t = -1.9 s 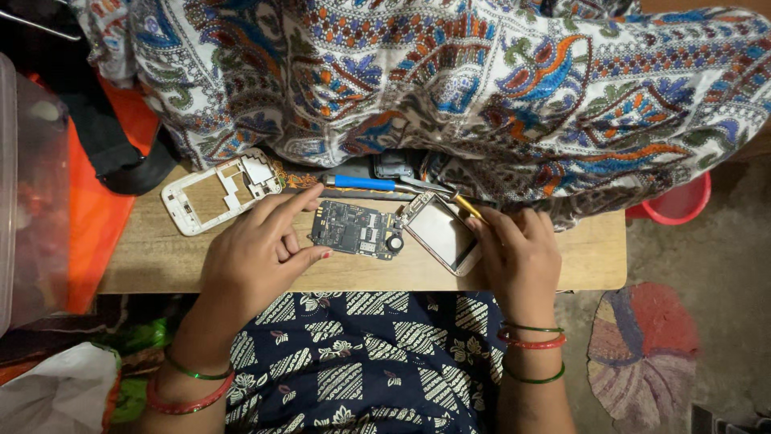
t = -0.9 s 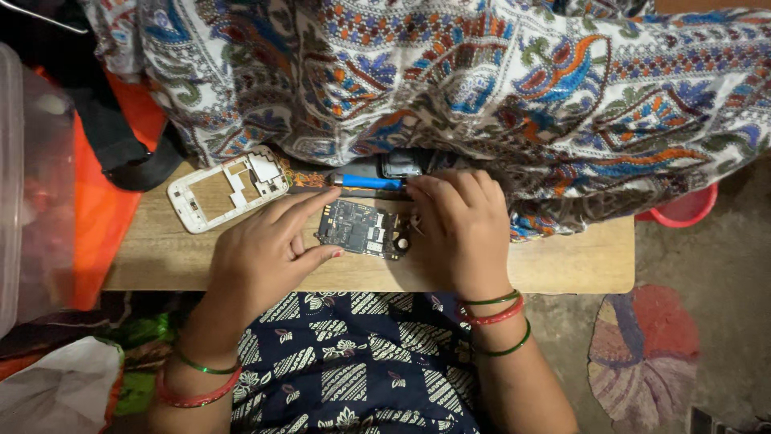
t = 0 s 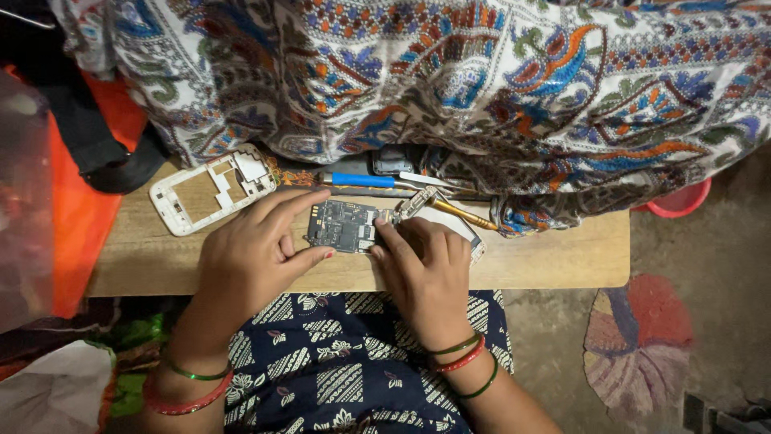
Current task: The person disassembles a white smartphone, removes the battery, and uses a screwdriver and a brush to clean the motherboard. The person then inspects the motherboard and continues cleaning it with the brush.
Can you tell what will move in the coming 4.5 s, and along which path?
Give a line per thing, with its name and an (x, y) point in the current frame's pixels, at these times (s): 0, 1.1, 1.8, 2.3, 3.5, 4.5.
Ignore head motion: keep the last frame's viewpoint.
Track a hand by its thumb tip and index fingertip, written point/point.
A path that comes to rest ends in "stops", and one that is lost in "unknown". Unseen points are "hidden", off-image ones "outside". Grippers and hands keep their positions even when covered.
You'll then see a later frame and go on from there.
black phone motherboard: (351, 228) (350, 229) (360, 220) (365, 218) (356, 219) (360, 222)
phone front frame with touchscreen glass: (443, 224) (429, 217) (436, 206) (444, 206) (443, 206) (458, 209)
left hand: (333, 257)/(323, 196) (332, 256)/(326, 210) (340, 252)/(327, 185) (347, 248)/(342, 183) (344, 254)/(348, 190) (346, 257)/(351, 195)
right hand: (375, 252)/(382, 220) (393, 237)/(411, 208) (405, 215)/(416, 196) (408, 230)/(419, 187) (424, 246)/(462, 197) (431, 238)/(479, 192)

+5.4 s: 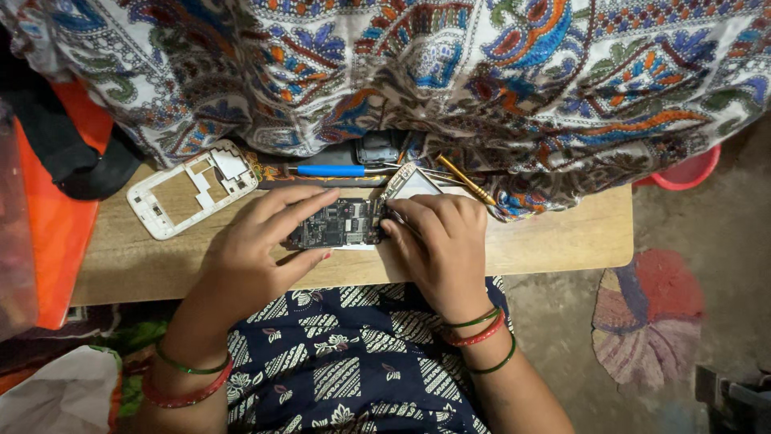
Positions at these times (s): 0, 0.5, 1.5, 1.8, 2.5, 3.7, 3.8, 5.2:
right hand: (386, 227)/(394, 200) (388, 218)/(395, 200) (385, 214)/(393, 197) (385, 215)/(391, 203) (389, 209)/(394, 200) (402, 215)/(398, 199) (402, 216)/(396, 197) (397, 223)/(401, 214)

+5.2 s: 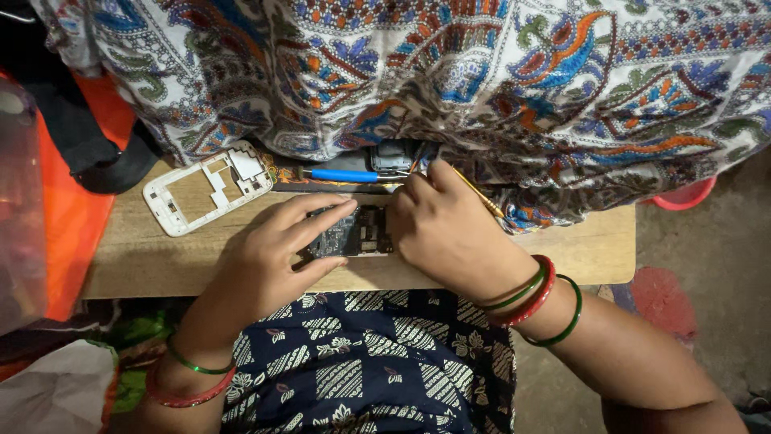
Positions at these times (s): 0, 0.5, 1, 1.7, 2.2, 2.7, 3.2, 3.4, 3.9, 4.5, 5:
black phone motherboard: (349, 230) (350, 232) (352, 231) (352, 230) (354, 231) (353, 232) (355, 231) (359, 229) (360, 225) (377, 221) (421, 261)
phone front frame with touchscreen glass: hidden hidden hidden hidden (439, 199) (438, 198) (484, 208) (501, 213) (529, 230) stops
left hand: (344, 265)/(352, 204) (342, 264)/(352, 204) (342, 264)/(354, 204) (342, 264)/(354, 203) (344, 265)/(356, 206) (341, 265)/(358, 207) (343, 265)/(353, 205) (344, 265)/(349, 202) (347, 264)/(347, 194) (373, 264)/(350, 159) (397, 321)/(324, 151)
right hand: (412, 232)/(416, 223) (418, 217)/(411, 201) (416, 224)/(402, 205) (427, 221)/(415, 202) (414, 206)/(411, 217) (411, 198)/(403, 203) (451, 212)/(453, 212) (464, 214)/(474, 215) (396, 247)/(407, 189) (429, 227)/(442, 177) (532, 249)/(547, 216)

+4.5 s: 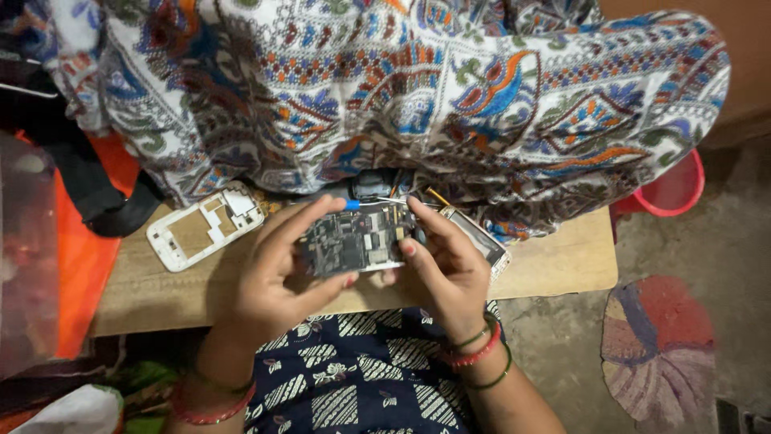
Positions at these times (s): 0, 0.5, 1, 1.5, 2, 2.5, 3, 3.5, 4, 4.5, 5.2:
black phone motherboard: (357, 239) (386, 267) (366, 281) (369, 228) (518, 155) (524, 161) (459, 171) (414, 190) (371, 197) (378, 206) (373, 198)
left hand: (355, 276)/(326, 186) (369, 320)/(298, 181) (348, 335)/(282, 208) (337, 244)/(350, 189) (434, 164)/(493, 67) (427, 178)/(468, 86) (386, 220)/(398, 187) (371, 209)/(383, 184) (344, 214)/(359, 192) (353, 221)/(363, 200) (342, 216)/(354, 199)
right hand: (405, 241)/(414, 197) (482, 251)/(494, 222) (442, 278)/(462, 243) (414, 283)/(429, 235) (483, 271)/(520, 196) (454, 255)/(544, 140) (461, 256)/(543, 136) (413, 252)/(472, 157) (388, 238)/(402, 174) (401, 234)/(388, 201) (400, 224)/(395, 188)

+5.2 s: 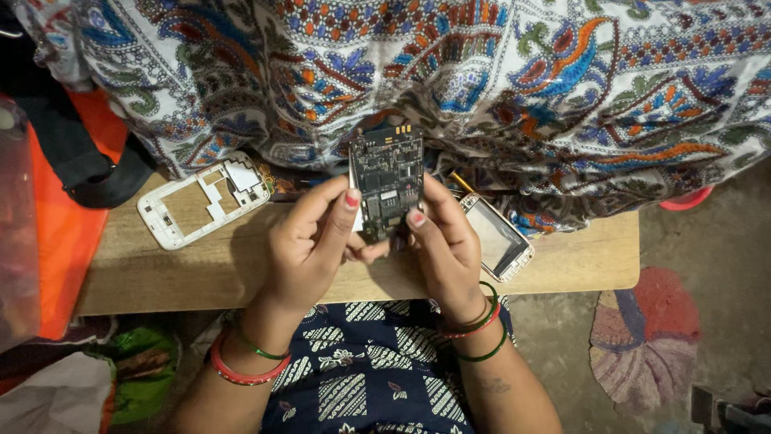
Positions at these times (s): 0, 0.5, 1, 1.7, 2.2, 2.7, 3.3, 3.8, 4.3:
black phone motherboard: (388, 182) (390, 182) (388, 198) (390, 219) (374, 220) (378, 218) (354, 229) (349, 235) (357, 240)
left hand: (354, 203)/(366, 182) (348, 199)/(367, 194) (352, 214)/(369, 205) (349, 229)/(366, 207) (361, 205)/(353, 216) (362, 204)/(354, 214) (349, 220)/(336, 228) (336, 252)/(316, 276) (341, 260)/(313, 295)
right hand: (417, 213)/(412, 171) (422, 216)/(428, 179) (425, 232)/(418, 189) (424, 252)/(415, 242) (403, 255)/(400, 247) (410, 247)/(394, 248) (392, 256)/(389, 249) (435, 205)/(439, 189) (371, 196)/(379, 176)

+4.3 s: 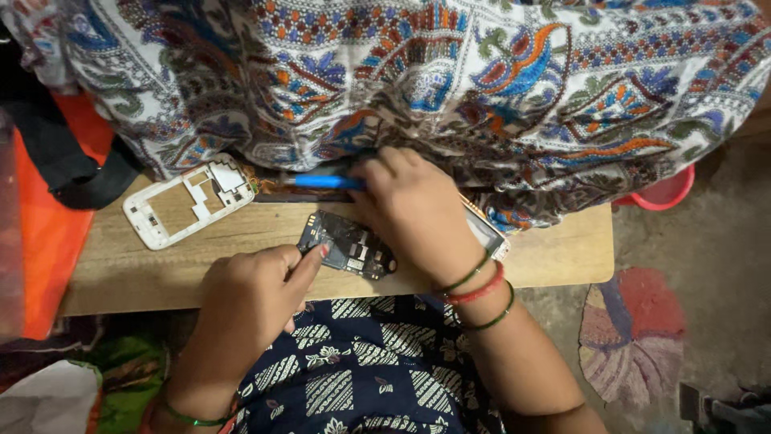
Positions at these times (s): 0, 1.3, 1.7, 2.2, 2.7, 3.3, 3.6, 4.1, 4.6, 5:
black phone motherboard: (346, 245) (360, 252) (360, 252) (360, 252) (360, 252) (352, 239) stops
blue-handled brush: (329, 182) (532, 226) (476, 216) (526, 284) (460, 281) (412, 274) (405, 265) (379, 264) (386, 255) (393, 275)
left hand: (327, 259)/(301, 293) (410, 182)/(410, 173) (408, 161)/(411, 154) (428, 196)/(433, 188) (422, 174)/(416, 169) (346, 279)/(330, 216) (347, 277)/(329, 216) stops
right hand: (355, 198)/(362, 178) (491, 205)/(489, 188) (462, 247)/(508, 189) (575, 309)/(542, 294) (469, 263)/(479, 271) (398, 270)/(400, 251) (394, 256)/(397, 239) (380, 251)/(382, 237) (386, 252)/(390, 236) (391, 264)/(395, 251)

